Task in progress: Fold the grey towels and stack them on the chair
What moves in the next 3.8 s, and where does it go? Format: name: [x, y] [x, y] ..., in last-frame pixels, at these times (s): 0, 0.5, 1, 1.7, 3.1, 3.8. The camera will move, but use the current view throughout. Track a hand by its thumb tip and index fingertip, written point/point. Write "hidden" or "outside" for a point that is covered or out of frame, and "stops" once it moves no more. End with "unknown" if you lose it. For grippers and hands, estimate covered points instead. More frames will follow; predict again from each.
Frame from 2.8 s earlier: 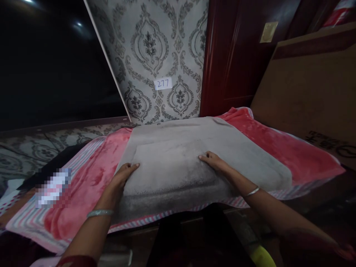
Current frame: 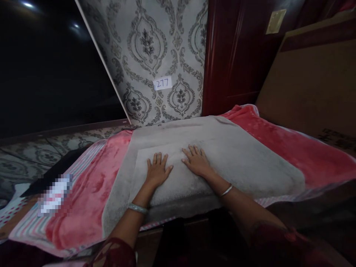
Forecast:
left hand: [171, 167]/[166, 156] [153, 173]/[150, 164] [172, 183]/[170, 170] [147, 193]/[144, 181] unknown

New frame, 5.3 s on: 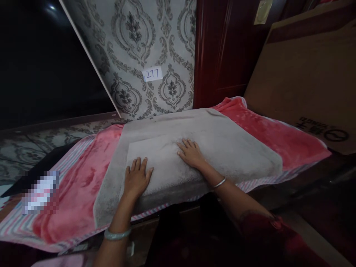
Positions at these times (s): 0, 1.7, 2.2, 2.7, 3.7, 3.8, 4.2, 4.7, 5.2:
folded grey towel: [161, 163] [146, 104] [166, 171] [165, 171] [166, 172] [166, 171] [168, 173] stops
right hand: [178, 153]/[178, 143] [194, 100]/[194, 91] [209, 157]/[199, 158] [174, 157]/[173, 146] [185, 137]/[185, 138] [185, 136]/[187, 136] [186, 135]/[188, 136] [190, 133]/[189, 137] [189, 137]/[190, 142]

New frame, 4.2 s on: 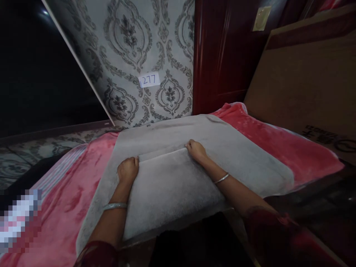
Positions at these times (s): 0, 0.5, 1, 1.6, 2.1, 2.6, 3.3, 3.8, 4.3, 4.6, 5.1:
left hand: [137, 158]/[134, 163] [136, 158]/[133, 164] [135, 158]/[133, 163] [129, 161]/[125, 166] [126, 167]/[125, 171] [129, 161]/[126, 168] [128, 162]/[125, 168] [126, 164]/[126, 168] [120, 165]/[119, 164] [158, 175]/[155, 163] [145, 177]/[140, 166]
right hand: [187, 145]/[188, 146] [190, 143]/[190, 147] [189, 148]/[190, 152] [194, 147]/[193, 155] [195, 151]/[194, 154] [188, 145]/[190, 147] [189, 145]/[191, 149] [190, 147]/[191, 149] [189, 149]/[189, 143] [170, 166]/[172, 154] [173, 165]/[176, 153]

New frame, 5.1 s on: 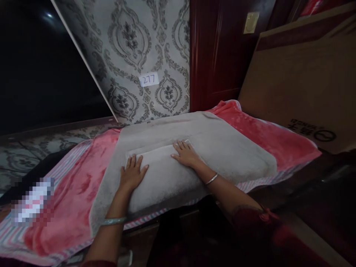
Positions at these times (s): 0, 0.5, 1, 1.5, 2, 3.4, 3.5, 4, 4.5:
folded grey towel: [162, 175] [162, 175] [162, 175] [162, 175] [162, 175] [158, 157] [158, 162] [163, 171] [162, 168]
left hand: [146, 166]/[141, 157] [142, 173]/[138, 166] [169, 177]/[163, 163] [140, 198]/[138, 179] [124, 210]/[132, 190] [111, 141]/[111, 144] [118, 145]/[122, 151] [132, 163]/[126, 153] [128, 164]/[124, 156]
right hand: [171, 155]/[174, 145] [181, 165]/[180, 154] unknown

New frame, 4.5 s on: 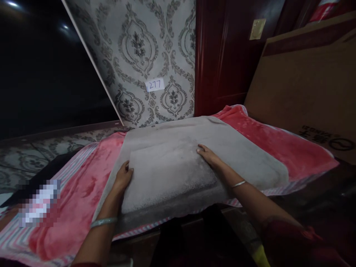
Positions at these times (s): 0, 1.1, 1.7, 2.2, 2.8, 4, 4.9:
left hand: [132, 167]/[128, 159] [165, 155]/[162, 147] [146, 157]/[141, 152] [157, 172]/[155, 161] [161, 177]/[157, 165] [128, 178]/[131, 173] [132, 183]/[136, 176]
right hand: [196, 150]/[196, 145] [179, 146]/[179, 138] [178, 151]/[178, 144] [178, 150]/[179, 143] [203, 164]/[202, 155] [185, 179]/[181, 167] [185, 179]/[181, 167]

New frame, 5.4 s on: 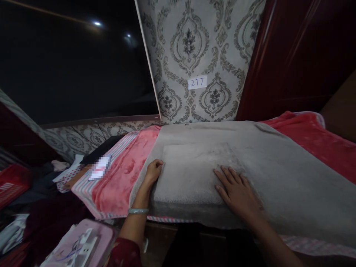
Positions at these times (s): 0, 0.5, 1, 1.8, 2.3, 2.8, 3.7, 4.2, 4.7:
folded grey towel: [199, 173] [200, 173] [199, 173] [195, 172] [194, 174] [196, 174] [194, 172] [191, 176] [200, 173]
left hand: [161, 166]/[164, 165] [165, 165]/[164, 161] [164, 167]/[163, 161] [163, 162]/[163, 163] [165, 150]/[166, 151] [165, 146]/[165, 149] [166, 147]/[165, 150] unknown
right hand: [218, 185]/[214, 171] [217, 185]/[214, 171] [218, 185]/[214, 171] [220, 180]/[215, 168] [233, 148]/[230, 146] [225, 142]/[226, 144] [227, 146]/[230, 148] [230, 147]/[231, 150] [239, 168]/[243, 170]

